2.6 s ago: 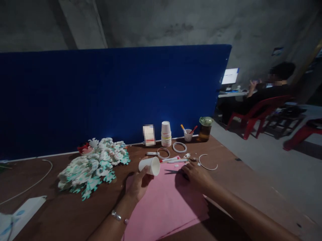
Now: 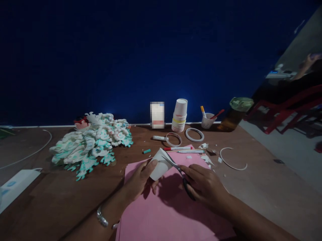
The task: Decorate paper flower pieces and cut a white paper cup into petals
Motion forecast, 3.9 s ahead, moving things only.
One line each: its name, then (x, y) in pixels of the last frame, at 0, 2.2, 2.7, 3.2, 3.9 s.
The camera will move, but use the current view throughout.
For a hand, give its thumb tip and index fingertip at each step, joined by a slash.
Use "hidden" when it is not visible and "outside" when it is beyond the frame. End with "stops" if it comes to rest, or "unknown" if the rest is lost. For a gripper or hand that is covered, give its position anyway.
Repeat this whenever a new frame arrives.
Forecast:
left hand: (156, 162)/(159, 170) (153, 159)/(155, 158) (158, 162)/(158, 166) unknown

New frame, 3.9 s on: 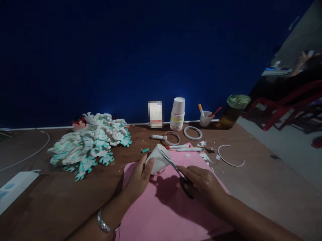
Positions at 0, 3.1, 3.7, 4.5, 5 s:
left hand: (151, 158)/(152, 157) (151, 155)/(160, 165) unknown

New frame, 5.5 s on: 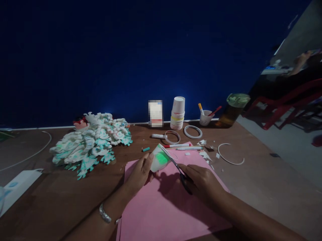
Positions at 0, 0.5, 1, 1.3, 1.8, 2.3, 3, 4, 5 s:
black-handled scissors: (179, 167) (179, 168) (179, 167) (180, 167) (180, 167) (180, 167) (180, 167) (181, 167) (199, 148)
right hand: (187, 176)/(176, 167) (186, 175)/(176, 166) (186, 173)/(176, 164) (184, 173)/(176, 165) (185, 174)/(178, 167) (186, 174)/(178, 168) (186, 174)/(178, 167) (184, 174)/(178, 166) (195, 151)/(196, 145)

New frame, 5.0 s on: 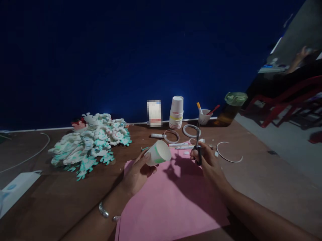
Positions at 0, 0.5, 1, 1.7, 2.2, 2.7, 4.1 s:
white paper cup with green marking: (157, 153) (164, 162) (168, 164) (150, 152) (160, 159) (160, 158) (164, 162)
black-handled scissors: (198, 147) (191, 154) (185, 161) (178, 182) stops
left hand: (150, 154)/(153, 150) (162, 167)/(156, 147) (161, 164)/(161, 148) (141, 147)/(143, 144) (152, 154)/(154, 147) (152, 153)/(155, 146) (153, 157)/(152, 157)
right hand: (194, 149)/(195, 144) (185, 160)/(185, 152) (178, 172)/(179, 162) (175, 197)/(174, 190) (172, 191)/(173, 187) (172, 188)/(173, 191) (173, 189)/(173, 193)

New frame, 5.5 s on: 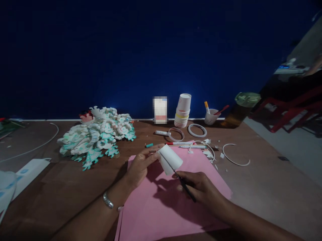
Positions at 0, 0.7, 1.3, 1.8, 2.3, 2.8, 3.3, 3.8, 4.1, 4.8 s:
white paper cup with green marking: (170, 159) (164, 154) (164, 154) (164, 155) (165, 155) (167, 158) (168, 160) (168, 160) (168, 160) (163, 155)
left hand: (159, 154)/(162, 148) (153, 148)/(153, 146) (154, 149)/(155, 146) (155, 149)/(156, 145) (155, 149)/(155, 146) (156, 151)/(158, 149) (157, 152)/(159, 152) (159, 153)/(159, 153) (158, 153)/(156, 153) (154, 149)/(151, 150)

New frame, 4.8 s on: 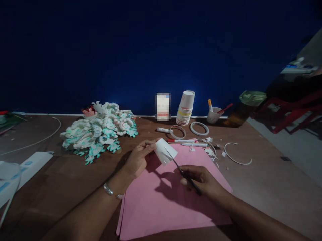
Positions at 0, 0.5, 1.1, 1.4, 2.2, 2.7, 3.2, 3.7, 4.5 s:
white paper cup with green marking: (165, 151) (165, 153) (169, 154) (169, 155) (169, 157) (168, 156) (165, 153) stops
left hand: (156, 145)/(152, 146) (157, 145)/(153, 146) (159, 148)/(156, 148) (159, 149)/(157, 149) (161, 150)/(158, 151) (160, 149)/(160, 145) (158, 146)/(157, 143) stops
right hand: (179, 181)/(175, 179) (179, 180)/(173, 174) (179, 180)/(174, 174) (179, 180)/(173, 173) (179, 181)/(173, 172) (177, 182)/(173, 179) (179, 182)/(173, 177) stops

